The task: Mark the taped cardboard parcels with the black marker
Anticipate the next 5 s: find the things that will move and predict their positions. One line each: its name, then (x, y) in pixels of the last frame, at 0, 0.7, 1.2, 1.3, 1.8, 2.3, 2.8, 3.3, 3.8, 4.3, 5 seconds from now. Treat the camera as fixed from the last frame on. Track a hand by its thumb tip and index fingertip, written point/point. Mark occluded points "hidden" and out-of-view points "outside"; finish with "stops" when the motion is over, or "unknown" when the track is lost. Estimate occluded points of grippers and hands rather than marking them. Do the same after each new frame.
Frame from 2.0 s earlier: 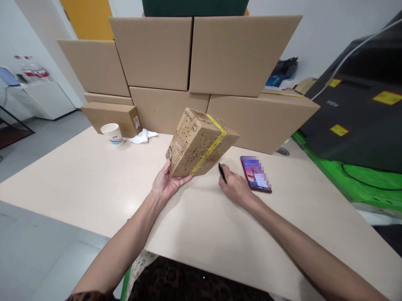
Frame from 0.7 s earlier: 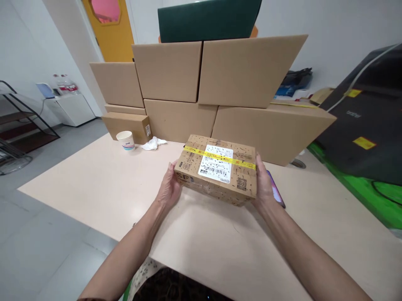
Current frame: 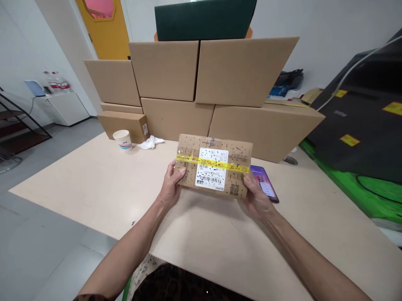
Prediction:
cardboard parcel with yellow tape: (214, 166) (223, 174) (227, 168) (227, 168) (228, 179) (224, 180) (229, 181) (232, 188) (222, 180) (208, 176) (220, 171)
left hand: (184, 168)/(183, 160) (186, 168)/(192, 166) (192, 177)/(192, 161) (193, 181)/(194, 160) (196, 184)/(197, 161) unknown
right hand: (244, 175)/(238, 164) (252, 181)/(245, 173) (263, 174)/(251, 166) (264, 173)/(248, 168) (263, 173)/(254, 169) (255, 182)/(250, 173) (284, 183)/(262, 176) (270, 184)/(258, 175) (264, 175)/(252, 170) (251, 184)/(237, 171) (246, 183)/(244, 171)

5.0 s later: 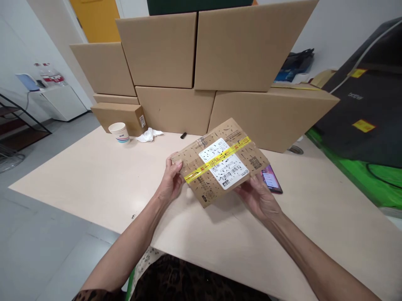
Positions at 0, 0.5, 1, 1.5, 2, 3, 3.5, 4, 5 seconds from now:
cardboard parcel with yellow tape: (220, 162) (227, 178) (219, 171) (214, 156) (222, 165) (222, 159) (233, 157) (230, 163) (165, 142)
left hand: (182, 160)/(180, 155) (192, 167)/(197, 167) (193, 174)/(187, 157) (199, 178)/(186, 151) (179, 160)/(178, 149) (183, 161)/(181, 147) (190, 169)/(188, 153) (198, 190)/(183, 153) (161, 167)/(138, 144)
right hand: (248, 174)/(246, 162) (259, 169)/(256, 156) (253, 178)/(246, 158) (247, 179)/(244, 161) (266, 175)/(258, 154) (260, 163)/(254, 159) (256, 165)/(249, 167) unknown

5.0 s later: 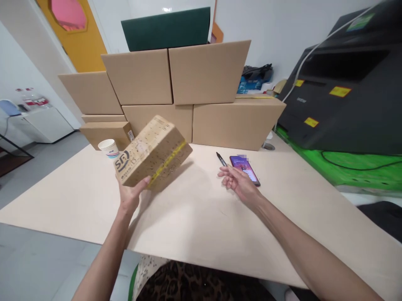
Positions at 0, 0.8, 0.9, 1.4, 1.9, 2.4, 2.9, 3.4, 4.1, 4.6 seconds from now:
cardboard parcel with yellow tape: (153, 154) (168, 163) (170, 163) (204, 170) (208, 170) stops
black marker: (222, 161) (218, 160) (228, 152) (276, 162) (282, 183) (272, 185) (273, 184) (273, 182) (270, 178) (275, 170)
left hand: (150, 176)/(129, 158) (162, 184)/(142, 164) (164, 186)/(144, 163) (185, 196)/(170, 155) (189, 197)/(174, 154) (190, 198)/(174, 155) stops
right hand: (226, 166)/(221, 170) (223, 158)/(221, 161) (226, 154)/(225, 154) (252, 158)/(257, 158) (242, 177)/(248, 177) (236, 176)/(236, 183) (236, 174)/(236, 182) (238, 172)/(239, 181) (234, 168)/(235, 176) (240, 160)/(241, 169)

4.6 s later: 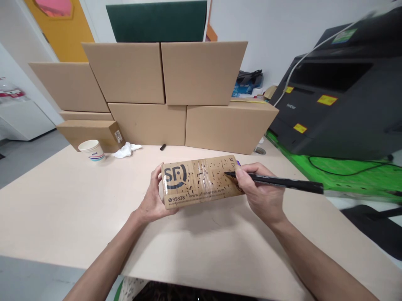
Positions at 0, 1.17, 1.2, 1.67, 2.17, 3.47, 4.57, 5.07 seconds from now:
cardboard parcel with yellow tape: (202, 181) (199, 173) (199, 173) (199, 173) (198, 174) stops
black marker: (274, 181) (235, 217) stops
smartphone with red edges: (239, 165) (239, 165) (239, 165) (240, 176) (238, 182) (226, 195) (262, 168) (248, 177)
left hand: (181, 209)/(164, 164) (181, 195)/(164, 155) (181, 195)/(164, 155) (181, 196)/(162, 156) (181, 199)/(162, 157) (179, 205)/(159, 159) (179, 203)/(159, 160) unknown
right hand: (237, 168)/(237, 178) (237, 207)/(222, 206) (237, 206)/(222, 204) (231, 179)/(243, 168) (228, 181)/(238, 164) (236, 183)/(233, 177) (265, 167)/(266, 169) (247, 171)/(255, 177)

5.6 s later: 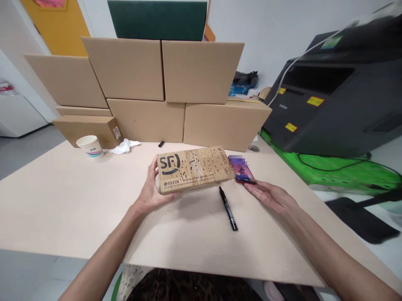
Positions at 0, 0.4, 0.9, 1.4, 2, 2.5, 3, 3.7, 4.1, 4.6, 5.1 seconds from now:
cardboard parcel with yellow tape: (193, 171) (193, 170) (188, 167) (192, 154) (188, 153) (188, 162) (190, 158) (188, 163) (187, 162) (187, 161) (187, 174)
left hand: (176, 195)/(156, 155) (177, 196)/(156, 154) (167, 173)/(153, 154) (152, 148)/(168, 146) (145, 153)/(161, 146) (155, 159)/(157, 148) (145, 155)/(157, 150) (145, 153)/(157, 153) (154, 158)/(153, 151) (155, 156)/(155, 145) (161, 168)/(169, 160)
right hand: (253, 184)/(251, 178) (257, 187)/(258, 182) (214, 174)/(209, 160) (222, 148)/(207, 148) (227, 153)/(211, 149) (218, 157)/(211, 154) (223, 156)/(214, 154) (224, 163)/(217, 154) (221, 166)/(214, 155) (219, 162)/(214, 154) (213, 161)/(206, 162)

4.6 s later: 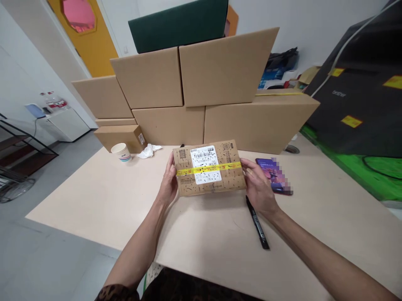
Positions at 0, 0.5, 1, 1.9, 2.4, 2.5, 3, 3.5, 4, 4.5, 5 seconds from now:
cardboard parcel with yellow tape: (209, 168) (209, 181) (200, 162) (213, 167) (221, 165) (220, 164) (214, 165) (214, 170) (218, 169) (198, 176) (196, 171)
left hand: (177, 165)/(176, 152) (184, 177)/(191, 166) (164, 164)/(189, 159) (189, 178)/(194, 159) (220, 210)/(210, 173) (220, 210)/(208, 171) (206, 204)/(188, 162) (195, 189)/(195, 164) (214, 205)/(209, 177) (188, 178)/(179, 158) (181, 163)/(182, 164)
right hand: (245, 171)/(240, 160) (239, 169)/(231, 167) (226, 170)/(220, 169) (228, 177)/(215, 188) (256, 166)/(244, 164) (252, 168)/(240, 166) (248, 181)/(236, 160) (230, 176)/(229, 158) (250, 164)/(237, 154) (219, 202)/(212, 174) (206, 198)/(201, 176)

